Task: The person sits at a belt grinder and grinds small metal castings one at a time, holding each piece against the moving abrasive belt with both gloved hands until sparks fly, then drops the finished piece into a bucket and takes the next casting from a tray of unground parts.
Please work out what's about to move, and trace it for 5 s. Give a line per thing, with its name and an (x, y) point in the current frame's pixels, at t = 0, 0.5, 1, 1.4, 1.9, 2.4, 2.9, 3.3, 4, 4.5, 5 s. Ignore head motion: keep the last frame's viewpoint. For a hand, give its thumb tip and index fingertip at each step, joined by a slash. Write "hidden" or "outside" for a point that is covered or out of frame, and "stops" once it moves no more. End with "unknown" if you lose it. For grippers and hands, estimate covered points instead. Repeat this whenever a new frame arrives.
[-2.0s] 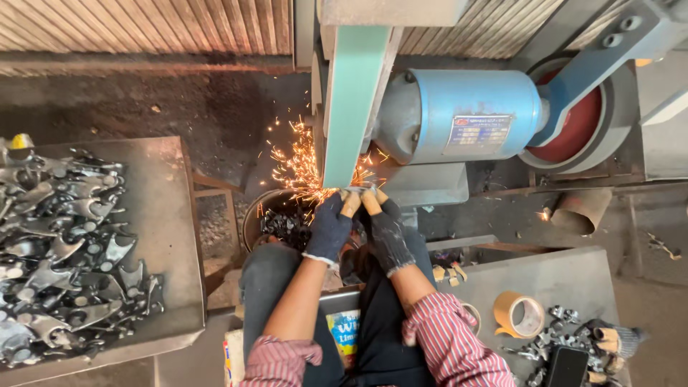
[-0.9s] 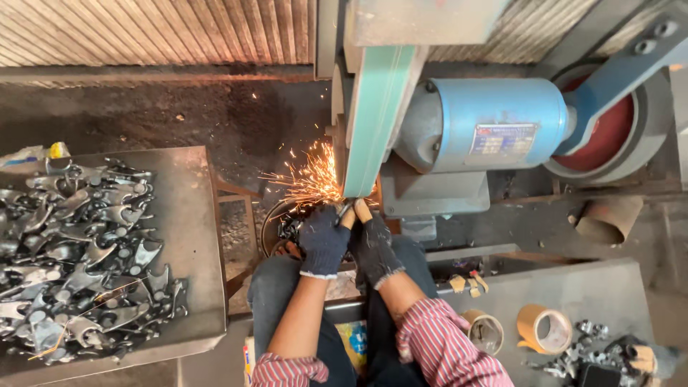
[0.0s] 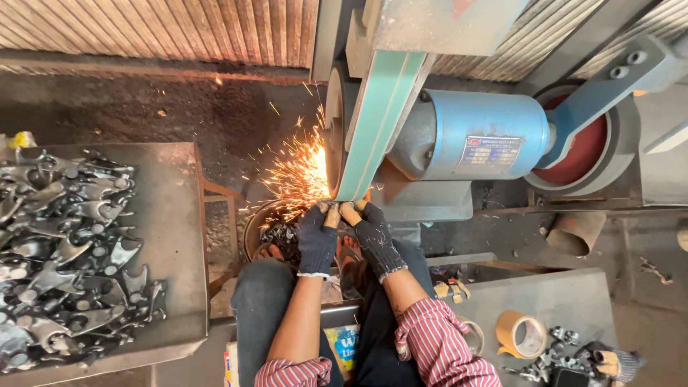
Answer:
forked metal casting: (342, 203) (358, 207) (366, 214) (350, 241) (342, 218) (346, 246) (344, 245) (340, 212) (340, 247) (336, 205) (355, 203)
left hand: (333, 206)/(332, 203) (351, 209)/(347, 206) (362, 228)/(360, 224) (352, 265)/(345, 229) (339, 228)/(346, 219) (340, 268)/(341, 230) (356, 270)/(349, 237) (342, 215)/(350, 215) (352, 269)/(351, 237) (337, 211)/(328, 206) (364, 214)/(363, 208)
right hand: (345, 208)/(341, 214) (363, 207)/(353, 204) (371, 229)/(367, 219) (346, 260)/(344, 241) (330, 233)/(330, 225) (341, 271)/(343, 238) (360, 270)/(353, 234) (331, 218)/(331, 216) (344, 239)/(332, 227) (336, 208)/(336, 209) (369, 190)/(358, 195)

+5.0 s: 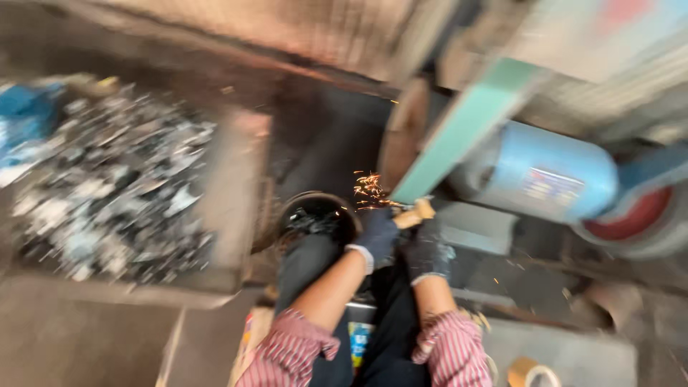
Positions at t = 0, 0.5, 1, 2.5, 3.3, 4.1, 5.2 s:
forked metal casting: (183, 199) (183, 185) (313, 214) (394, 205) (392, 216) (386, 204) (401, 206)
left hand: (407, 219)/(406, 213) (191, 191)/(187, 174) (300, 222)/(290, 201) (384, 206)/(382, 202) (380, 235)/(382, 219) (385, 210)/(378, 205) (396, 207)/(393, 204)
right hand: (420, 197)/(407, 199) (357, 245)/(359, 233) (345, 252)/(349, 229) (399, 204)/(389, 200) (392, 223)/(396, 208) (397, 206)/(380, 204) (407, 207)/(399, 201)

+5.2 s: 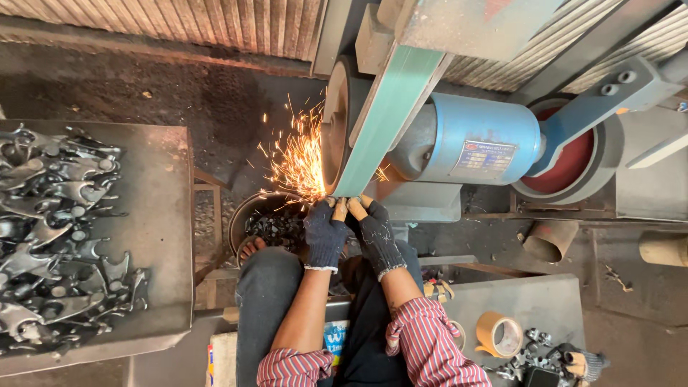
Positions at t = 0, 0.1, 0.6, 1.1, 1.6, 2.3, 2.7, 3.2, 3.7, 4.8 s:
forked metal casting: (346, 199) (348, 199) (346, 216) (341, 211) (344, 238) (338, 208) (335, 223) (341, 225) (341, 197) hidden
forked metal casting: (139, 286) (139, 286) (139, 286) (139, 286) (139, 286) (139, 286) (139, 286) (139, 286) (139, 286) (159, 247)
left hand: (342, 200)/(339, 197) (345, 202)/(337, 198) (345, 229)/(341, 220) (347, 230)/(348, 213) (337, 261)/(342, 229) (335, 204)/(343, 200) (337, 241)/(336, 219) (345, 247)/(349, 220) (339, 203)/(330, 200) (178, 252)/(166, 241)
right hand: (353, 199)/(344, 194) (356, 199)/(347, 194) (348, 228)/(343, 218) (336, 236)/(330, 208) (336, 258)/(350, 213) (336, 233)/(332, 203) (342, 210)/(327, 216) (349, 227)/(339, 228) (342, 198)/(333, 202) (289, 291)/(288, 263)

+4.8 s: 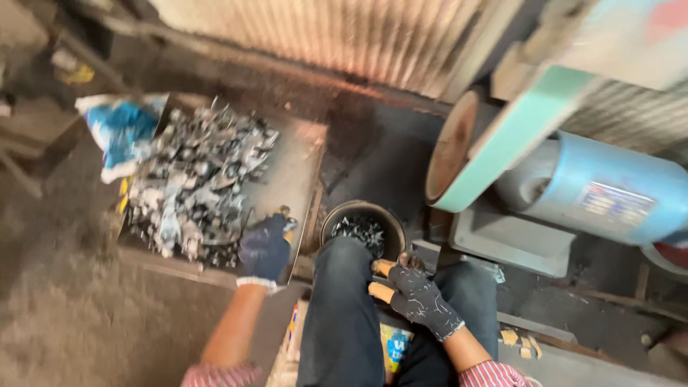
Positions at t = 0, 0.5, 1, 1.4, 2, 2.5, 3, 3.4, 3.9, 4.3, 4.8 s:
forked metal casting: (285, 219) (433, 259) (425, 224) (461, 226) (470, 229) (439, 218) (432, 220) (443, 220) (438, 216) (450, 220) (450, 237)
left hand: (293, 230)/(287, 218) (409, 262)/(412, 259) (411, 232)/(408, 230) (441, 226)/(437, 223) (456, 242)/(457, 236) (423, 230)/(420, 221) (431, 230)/(419, 228) (431, 233)/(439, 231) (428, 221)/(428, 219) (446, 227)/(443, 226) (441, 251)/(441, 237)
right hand: (374, 289)/(378, 265) (440, 258)/(424, 247) (425, 215)/(412, 216) (457, 225)/(447, 222) (475, 241)/(481, 227) (428, 223)/(427, 221) (441, 222)/(424, 214) (437, 228)/(436, 228) (442, 223)/(433, 220) (459, 226)/(449, 222) (439, 250)/(434, 240)

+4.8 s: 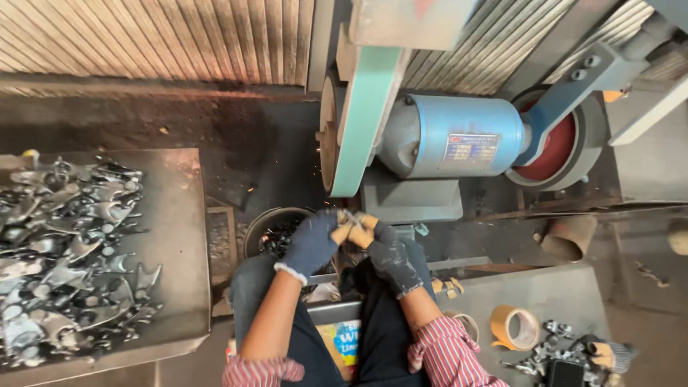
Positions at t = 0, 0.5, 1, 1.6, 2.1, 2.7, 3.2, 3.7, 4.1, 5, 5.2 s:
forked metal casting: (350, 219) (337, 216) (337, 217) (351, 253) (338, 215) (343, 229) (327, 205) (360, 202) (349, 207) hidden hidden
forked metal casting: (146, 279) (146, 279) (146, 279) (146, 279) (146, 279) (146, 279) (146, 279) (146, 279) (146, 279) (325, 235) (330, 204)
left hand: (351, 233)/(349, 219) (342, 225)/(344, 209) (338, 237)/(334, 216) (364, 281)/(353, 238) (335, 222)/(341, 212) (344, 248)/(347, 221) (328, 213)/(323, 207) (363, 217)/(361, 210) (311, 219)/(305, 208) (335, 238)/(331, 232) (326, 215)/(316, 214)
right hand: (348, 233)/(342, 226) (330, 234)/(328, 210) (332, 224)/(327, 212) (353, 280)/(342, 262) (328, 233)/(327, 213) (339, 250)/(335, 214) (333, 211)/(333, 212) (358, 214)/(356, 202) (359, 222)/(355, 207) (338, 235)/(322, 237) (327, 206)/(324, 197)

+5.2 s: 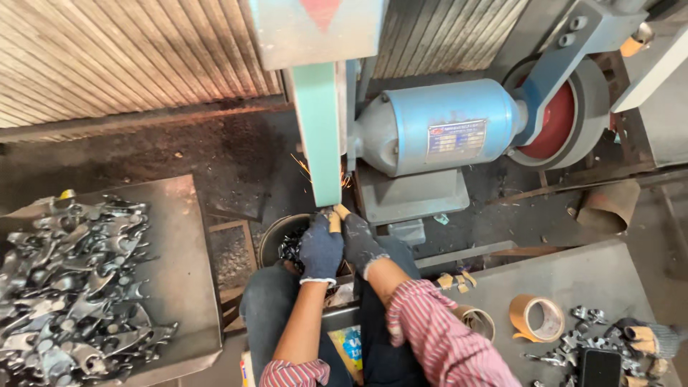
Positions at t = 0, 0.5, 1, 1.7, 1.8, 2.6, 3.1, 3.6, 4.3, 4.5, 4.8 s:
forked metal casting: (328, 211) (352, 205) (351, 205) (331, 209) (334, 209) (340, 209) (337, 207) (349, 206) (344, 238) (335, 220) (337, 222)
left hand: (325, 222)/(318, 222) (343, 212)/(342, 209) (351, 211)/(348, 207) (330, 219)/(327, 212) (335, 220)/(331, 212) (340, 221)/(351, 219) (332, 211)/(332, 209) (351, 211)/(349, 210) (353, 263)/(340, 237) (334, 214)/(344, 210) (335, 221)/(345, 220)
right hand: (325, 212)/(323, 204) (353, 206)/(347, 206) (362, 207)/(354, 207) (328, 213)/(327, 214) (334, 213)/(337, 217) (338, 215)/(346, 211) (344, 210)/(338, 208) (358, 206)/(352, 206) (344, 260)/(342, 238) (327, 240)/(324, 216) (334, 239)/(329, 229)

